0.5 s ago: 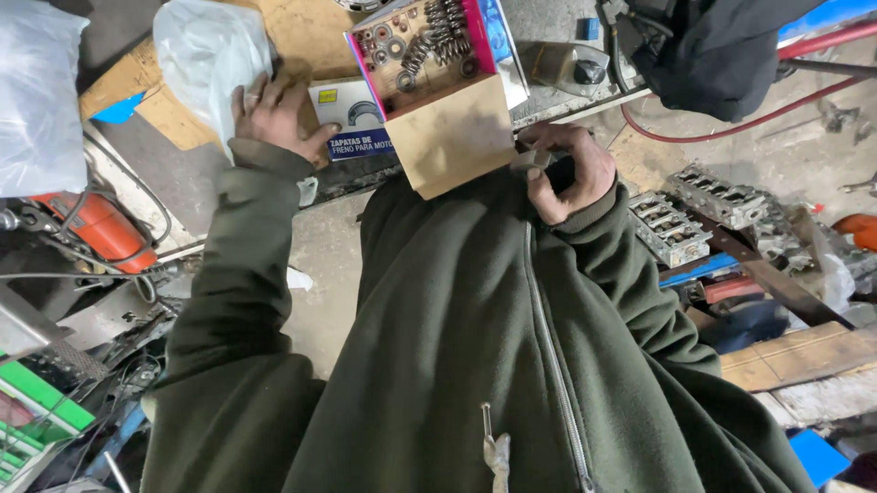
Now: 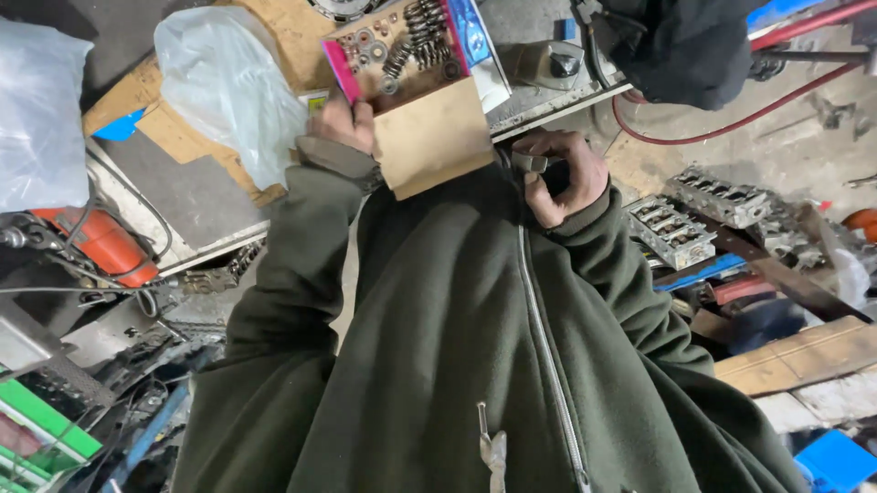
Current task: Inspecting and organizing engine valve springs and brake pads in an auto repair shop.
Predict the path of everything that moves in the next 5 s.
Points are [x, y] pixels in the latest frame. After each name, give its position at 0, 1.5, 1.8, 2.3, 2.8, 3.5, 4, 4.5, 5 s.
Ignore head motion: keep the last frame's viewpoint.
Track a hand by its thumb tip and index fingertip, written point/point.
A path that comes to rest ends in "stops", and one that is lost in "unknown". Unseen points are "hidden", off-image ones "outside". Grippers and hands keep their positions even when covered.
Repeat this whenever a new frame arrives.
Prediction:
small clear plastic tube: [529, 162] [558, 136] [542, 138] [522, 158] [488, 155] [508, 167] [498, 159] [486, 150] [473, 141]
small blue plastic cap: [565, 29] [565, 29] [565, 29] [565, 29] [621, 16] [528, 156] [507, 181] [500, 198] [445, 115]
left hand: [360, 112]/[349, 98] [367, 115]/[346, 90] [475, 157]/[435, 91] [526, 169]/[528, 147] [490, 166]/[495, 149] [514, 186]/[501, 143] [518, 214]/[503, 157] [509, 220]/[514, 190] [460, 125]/[432, 114]
right hand: [532, 175]/[542, 152] [564, 153]/[571, 132] [561, 149]/[566, 128] [608, 55]/[598, 18] [618, 22]/[619, 6] [538, 157]/[545, 146] [510, 186]/[525, 164] [494, 223]/[511, 185] [492, 169]/[517, 126]

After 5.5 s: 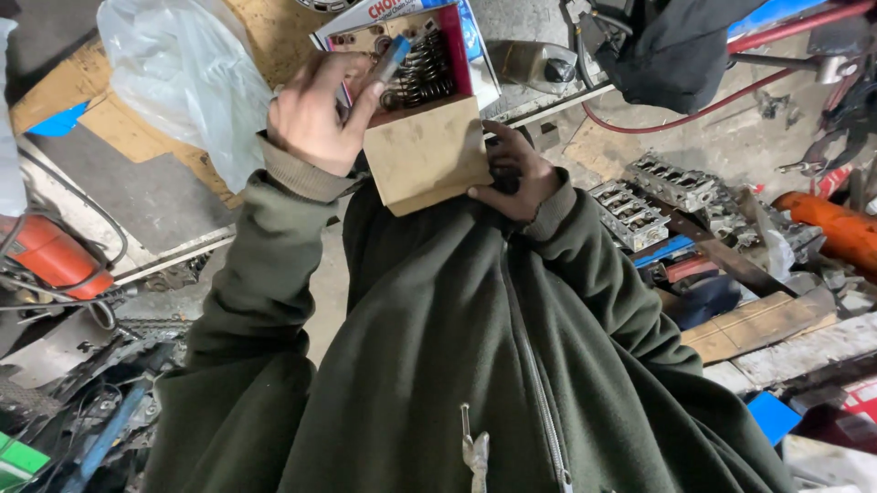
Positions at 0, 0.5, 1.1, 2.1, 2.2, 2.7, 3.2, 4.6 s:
left hand: [378, 90]/[358, 64] [368, 184]/[370, 134] [375, 187]/[369, 135] [377, 177]/[370, 134] [378, 173]/[367, 134] [389, 92]/[352, 38] [373, 68]/[351, 41] [336, 285]/[336, 273]
right hand: [475, 194]/[493, 120] [479, 207]/[480, 156] [482, 210]/[483, 159] [494, 194]/[499, 146] [496, 160]/[510, 112] [450, 65]/[446, 24] [437, 44]/[438, 20] [439, 115]/[395, 43]

